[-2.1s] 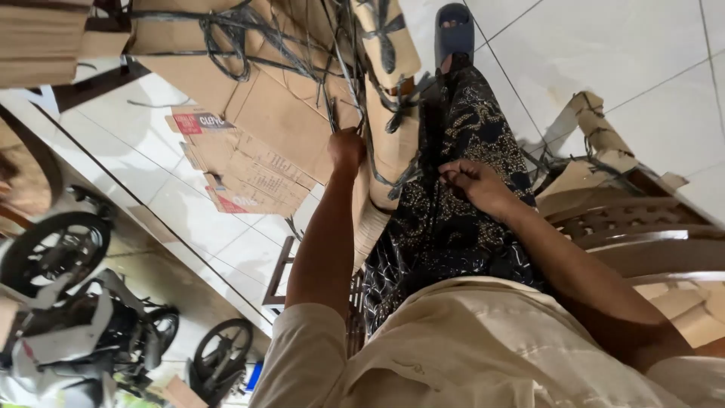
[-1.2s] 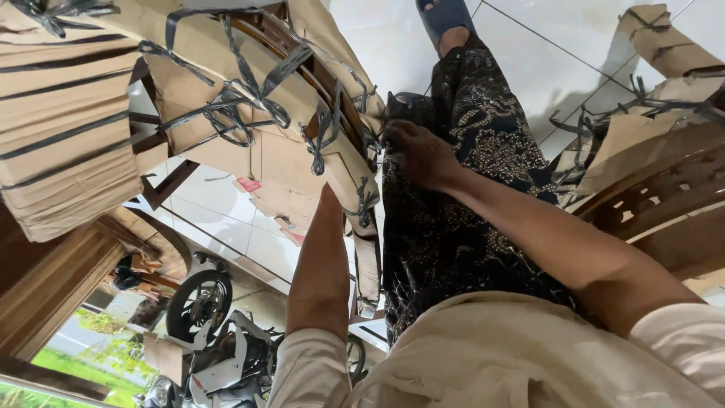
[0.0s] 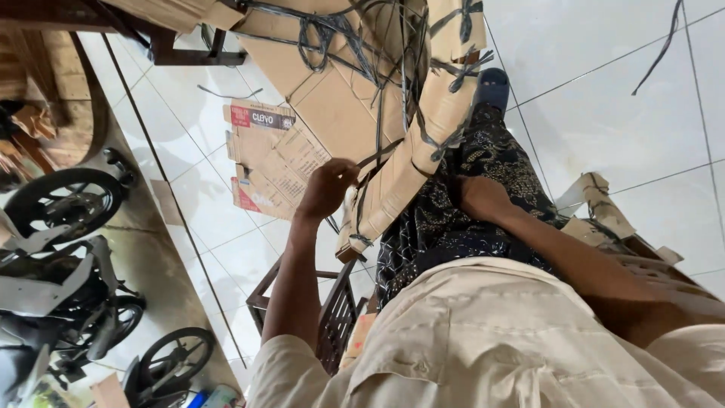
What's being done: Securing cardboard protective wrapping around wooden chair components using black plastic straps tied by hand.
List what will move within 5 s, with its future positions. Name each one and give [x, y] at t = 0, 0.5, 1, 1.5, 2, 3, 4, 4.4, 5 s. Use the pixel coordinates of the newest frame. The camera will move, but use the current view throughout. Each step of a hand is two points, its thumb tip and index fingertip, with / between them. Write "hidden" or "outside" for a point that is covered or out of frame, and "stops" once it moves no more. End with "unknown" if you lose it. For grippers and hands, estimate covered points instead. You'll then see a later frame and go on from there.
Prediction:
black plastic strap: [379, 154] [423, 174] [420, 171] [418, 162] [408, 160] [413, 172] [425, 167] [422, 175] [421, 168]
left hand: [358, 171]/[360, 178] [405, 164]/[415, 153] [426, 182]/[424, 182] [419, 167]/[418, 162] [408, 149]/[409, 154] [405, 172]/[407, 187] [404, 168]/[397, 169] [402, 169]/[407, 177] [423, 174]/[424, 173]
right hand: [460, 195]/[461, 194] [443, 192]/[448, 191] [412, 169]/[406, 153] [422, 170]/[422, 158] [405, 178]/[417, 187] [419, 173]/[416, 177] [451, 173]/[455, 175] [463, 185]/[463, 189] [425, 175]/[409, 161]

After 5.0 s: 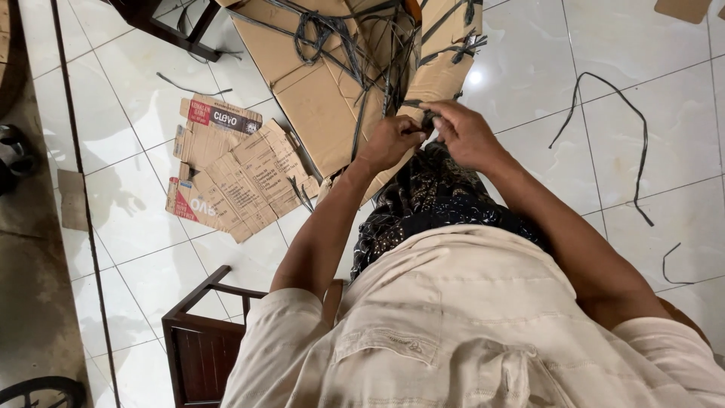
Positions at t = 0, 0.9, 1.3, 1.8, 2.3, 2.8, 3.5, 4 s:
black plastic strap: [426, 126] [417, 120] [418, 117] [421, 126] [421, 126] [424, 132] [405, 128] [405, 128]
left hand: [423, 137]/[424, 137] [410, 113]/[412, 109] [419, 131]/[411, 97] [410, 125]/[418, 96] [419, 135]/[415, 129] [411, 133]/[408, 134] [392, 155]/[389, 154] [370, 153]/[369, 155]
right hand: [438, 119]/[423, 107] [425, 117]/[426, 117] [423, 118]/[422, 117] [426, 131]/[423, 128] [426, 125]/[422, 128] [433, 127]/[437, 129] [452, 78]/[448, 79] [393, 45]/[391, 49]

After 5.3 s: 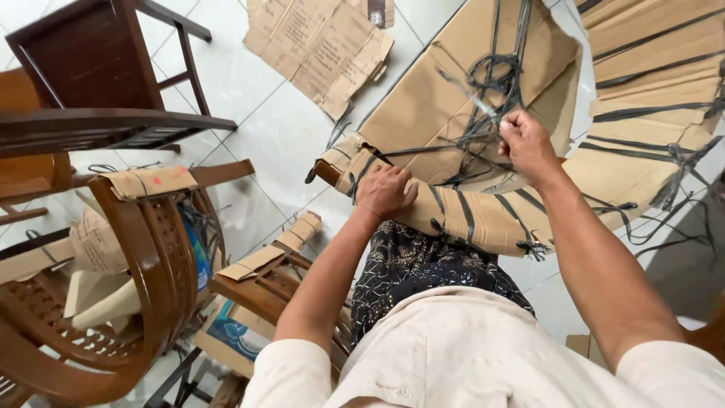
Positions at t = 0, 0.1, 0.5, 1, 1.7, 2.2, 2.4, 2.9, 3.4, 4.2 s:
black plastic strap: [481, 104] [484, 115] [448, 161] [442, 163] [468, 174] [459, 194] [458, 213] [482, 242] [472, 231] [377, 182]
left hand: [415, 185]/[406, 179] [421, 172]/[414, 167] [454, 153]/[457, 150] [381, 148]/[400, 146] [391, 214]/[410, 222] [382, 258]/[391, 262] [373, 252]/[376, 252] [394, 202]/[399, 208] [365, 189]/[374, 187] [378, 194]/[387, 192]
right hand: [505, 123]/[500, 123] [503, 128]/[499, 128] [459, 176]/[455, 177] [497, 165]/[493, 173] [561, 95]/[551, 97] [518, 88]/[512, 80] [482, 111]/[484, 102] [420, 168]/[409, 177] [402, 160]/[404, 164] [405, 204]/[415, 200]

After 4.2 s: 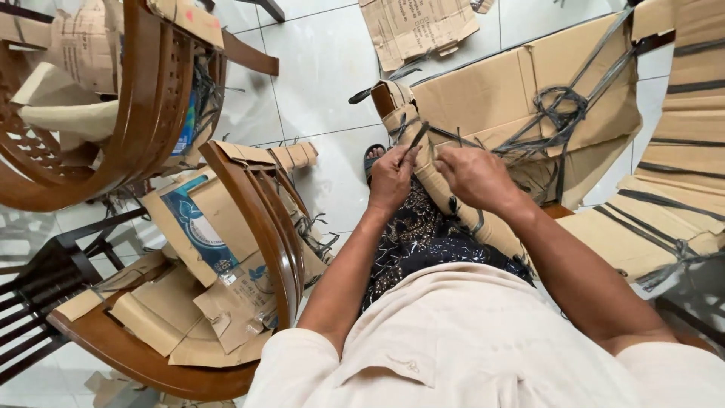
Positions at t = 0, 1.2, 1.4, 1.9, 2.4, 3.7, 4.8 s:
black plastic strap: [420, 136] [408, 130] [396, 125] [404, 136] [421, 142] [408, 149] [424, 131]
left hand: [414, 148]/[422, 151] [409, 131]/[414, 153] [417, 132]/[418, 156] [412, 129]/[418, 143] [416, 155]/[418, 148] [400, 154]/[402, 150] [429, 141]/[431, 141]
right hand: [436, 169]/[446, 172] [436, 130]/[430, 100] [405, 151]/[400, 119] [421, 138]/[420, 149] [433, 137]/[425, 132] [424, 127]/[427, 139] [427, 124]/[429, 124]

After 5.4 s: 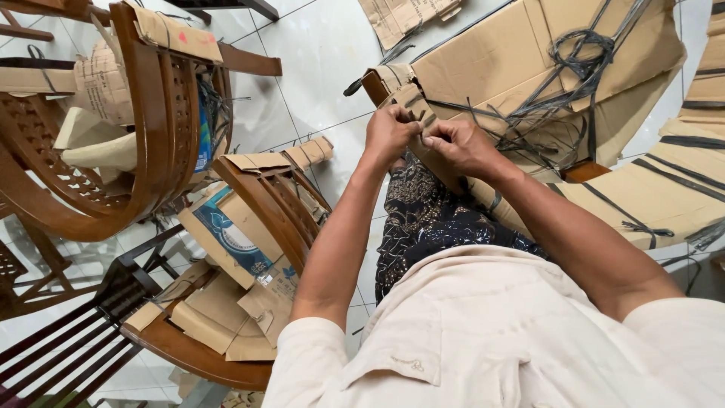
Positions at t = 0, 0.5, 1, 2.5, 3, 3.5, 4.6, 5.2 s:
black plastic strap: [420, 120] [436, 129] [422, 115] [403, 120] [415, 125] stops
black plastic strap: hidden hidden hidden hidden hidden [502, 148] [536, 109] [545, 146]
left hand: [425, 129]/[416, 125] [425, 120]/[424, 120] [422, 121]/[420, 120] [395, 126]/[391, 131] [441, 138]/[405, 130] [415, 126]/[387, 139] [412, 119]/[385, 137] [482, 152]/[479, 140]
right hand: [425, 142]/[423, 144] [425, 138]/[420, 139] [426, 118]/[411, 107] [417, 114]/[416, 108] [428, 130]/[419, 119] [510, 155]/[512, 151] [548, 99]/[533, 98] [563, 133]/[549, 120]

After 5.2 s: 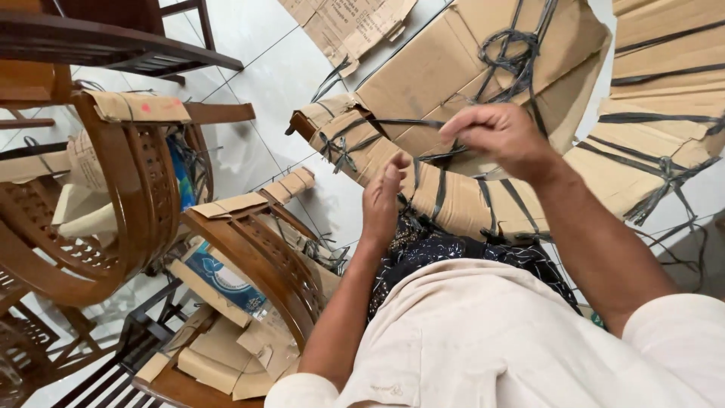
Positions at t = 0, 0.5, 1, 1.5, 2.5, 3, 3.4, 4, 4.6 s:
black plastic strap: [444, 153] [406, 177] [417, 153] [424, 156] [394, 167] [393, 169] [386, 181] [390, 179] [392, 191]
left hand: [393, 167]/[400, 154] [357, 169]/[378, 174] [361, 190]/[362, 191] [384, 180]/[388, 181] [386, 180]/[391, 177] [401, 177]/[400, 179] [382, 180]/[387, 187] [374, 185]/[381, 192] [393, 200]/[387, 200]
right hand: [457, 138]/[441, 128] [448, 172]/[442, 177] [450, 125]/[449, 122] [409, 146]/[409, 150] [409, 173]/[417, 178] [391, 165]/[380, 156] [396, 174]/[392, 171] [391, 199]/[389, 204] [388, 193]/[388, 197]

